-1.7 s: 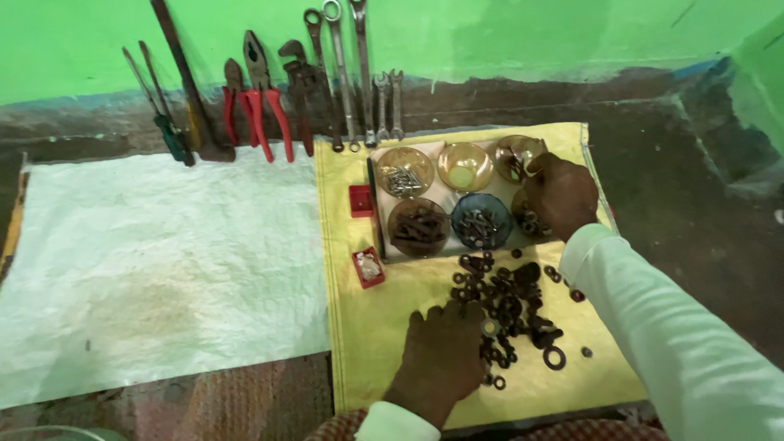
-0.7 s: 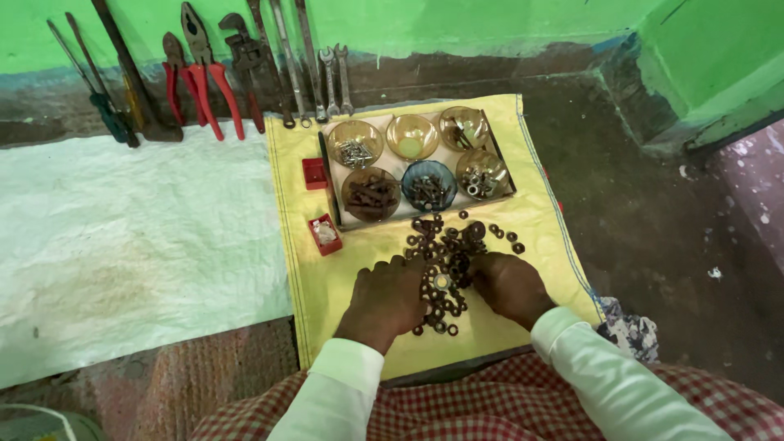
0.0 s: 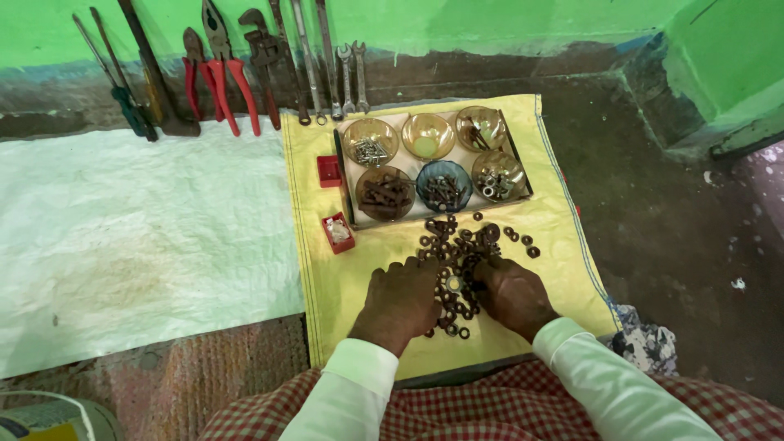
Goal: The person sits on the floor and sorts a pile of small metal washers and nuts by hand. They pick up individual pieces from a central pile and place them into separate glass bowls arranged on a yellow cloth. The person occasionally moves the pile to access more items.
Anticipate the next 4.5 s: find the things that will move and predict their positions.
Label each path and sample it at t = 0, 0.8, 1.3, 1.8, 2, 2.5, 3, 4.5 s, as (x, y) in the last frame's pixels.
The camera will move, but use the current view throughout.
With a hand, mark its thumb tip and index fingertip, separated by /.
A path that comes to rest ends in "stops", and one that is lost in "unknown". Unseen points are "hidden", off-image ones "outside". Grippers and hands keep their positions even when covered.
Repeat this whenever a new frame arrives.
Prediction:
dark rusty bolt: hidden hidden (447, 233) (394, 189) (385, 193) (382, 203) hidden hidden
left hand: (432, 307)/(438, 264) (431, 309)/(435, 267) (427, 300)/(425, 271) (428, 295)/(420, 273) (424, 287)/(419, 272) (424, 293)/(419, 281) (422, 284)/(419, 276) (417, 299)/(417, 270)
right hand: (477, 290)/(475, 275) (472, 277)/(476, 259) (454, 245)/(453, 228) (393, 198)/(395, 180) (385, 202)/(386, 187) (379, 214)/(380, 198) (411, 210)/(410, 198) (460, 307)/(470, 296)

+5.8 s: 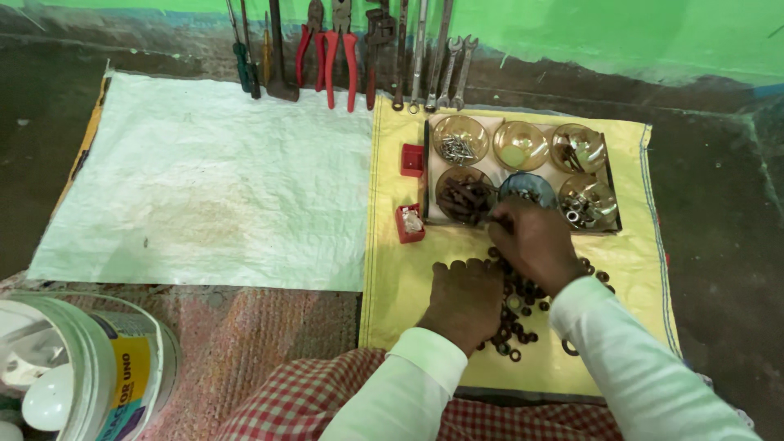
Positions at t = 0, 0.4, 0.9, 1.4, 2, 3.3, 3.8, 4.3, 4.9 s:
dark rusty bolt: (492, 219) (461, 195) hidden hidden hidden hidden hidden hidden hidden
dark rusty bolt: hidden hidden hidden hidden hidden (522, 303) (512, 237) (488, 207) hidden
right hand: (491, 228)/(497, 214) (462, 205)/(472, 189) (509, 221)/(511, 211) (533, 311)/(534, 299) (515, 333)/(520, 314) (520, 313)/(518, 302) (513, 246)/(517, 230) (492, 218)/(494, 199) (516, 239)/(519, 224)

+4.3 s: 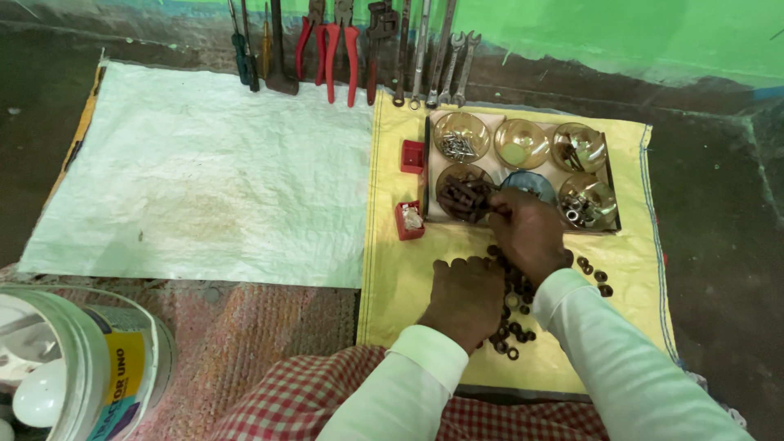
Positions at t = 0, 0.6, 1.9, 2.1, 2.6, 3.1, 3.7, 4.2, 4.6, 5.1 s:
left hand: (488, 295)/(486, 281) (489, 295)/(488, 281) (485, 309)/(490, 285) (484, 310)/(489, 287) (484, 315)/(490, 286) (484, 312)/(490, 283) (486, 314)/(490, 289) (487, 311)/(491, 287) (484, 307)/(490, 280) (489, 318)/(488, 279)
right hand: (492, 217)/(495, 198) (516, 238)/(518, 223) (542, 306)/(539, 290) (542, 306)/(538, 293) (569, 296)/(568, 284) (546, 300)/(552, 291) (538, 306)/(556, 292) (542, 303)/(553, 297) (507, 322)/(503, 297) (511, 315)/(509, 303)

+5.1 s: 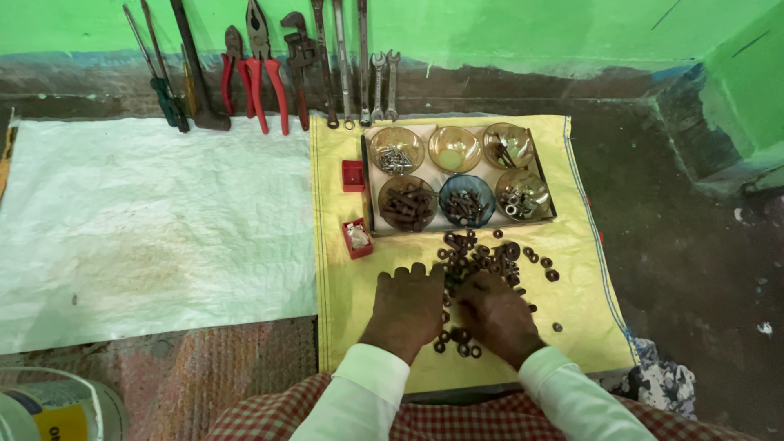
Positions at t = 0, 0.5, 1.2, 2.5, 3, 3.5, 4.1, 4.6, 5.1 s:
left hand: (438, 314)/(434, 277) (437, 310)/(435, 277) (434, 309)/(435, 275) (440, 298)/(439, 273) (439, 297)/(439, 278) (438, 304)/(439, 276) stops
right hand: (461, 307)/(458, 296) (454, 322)/(447, 312) (450, 316)/(445, 301) (463, 162)/(464, 148) (466, 165)/(464, 153) (489, 263)/(486, 250) (469, 297)/(474, 282) (469, 294)/(475, 284) (474, 284)/(473, 269)

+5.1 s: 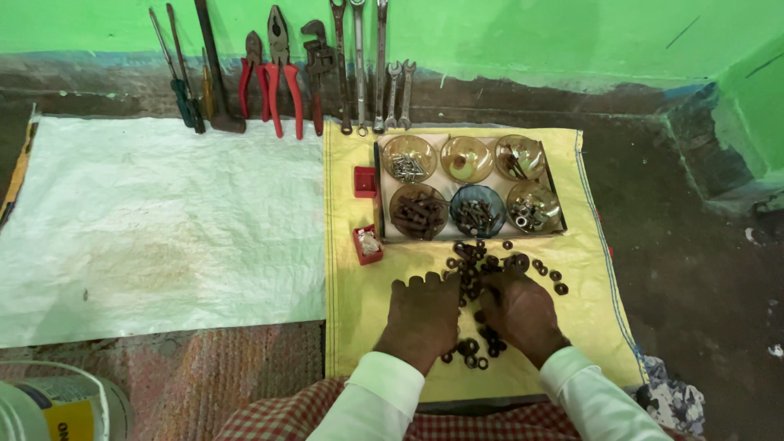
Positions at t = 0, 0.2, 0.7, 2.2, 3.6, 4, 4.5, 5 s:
rusty metal washer: (484, 281) (484, 270) (477, 211) (464, 173) stops
small dark washer: hidden hidden hidden hidden hidden (485, 255) (494, 191) (472, 176)
right hand: (483, 296)/(483, 280) (486, 279)/(484, 266) (480, 215)/(481, 202) (480, 273)/(476, 259) (478, 295)/(472, 279) (482, 263)/(490, 244) (479, 194)/(491, 183) (470, 176)/(481, 169)

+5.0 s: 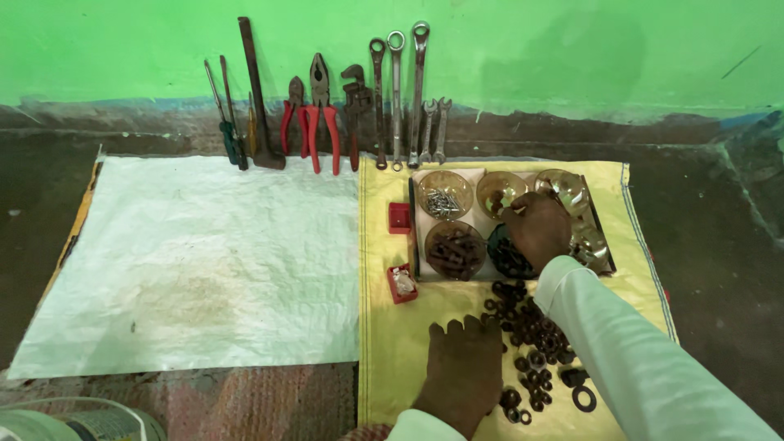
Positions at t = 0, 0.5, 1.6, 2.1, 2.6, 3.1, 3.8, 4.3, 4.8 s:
small dark washer: hidden hidden hidden hidden (519, 328) (530, 284) (514, 209) hidden hidden
left hand: (486, 364)/(486, 334) (483, 367)/(485, 335) (494, 384)/(490, 343) (493, 389)/(489, 342) (493, 387)/(489, 343) (490, 379)/(490, 339) (492, 376)/(490, 335) (494, 364)/(494, 333) (496, 376)/(491, 341)
right hand: (503, 213)/(514, 206) (521, 234)/(527, 227) (517, 344)/(516, 326) (512, 342)/(515, 332) (517, 337)/(521, 321) (528, 296)/(533, 278) (510, 217)/(514, 203) (515, 219)/(514, 208) (532, 301)/(530, 288)

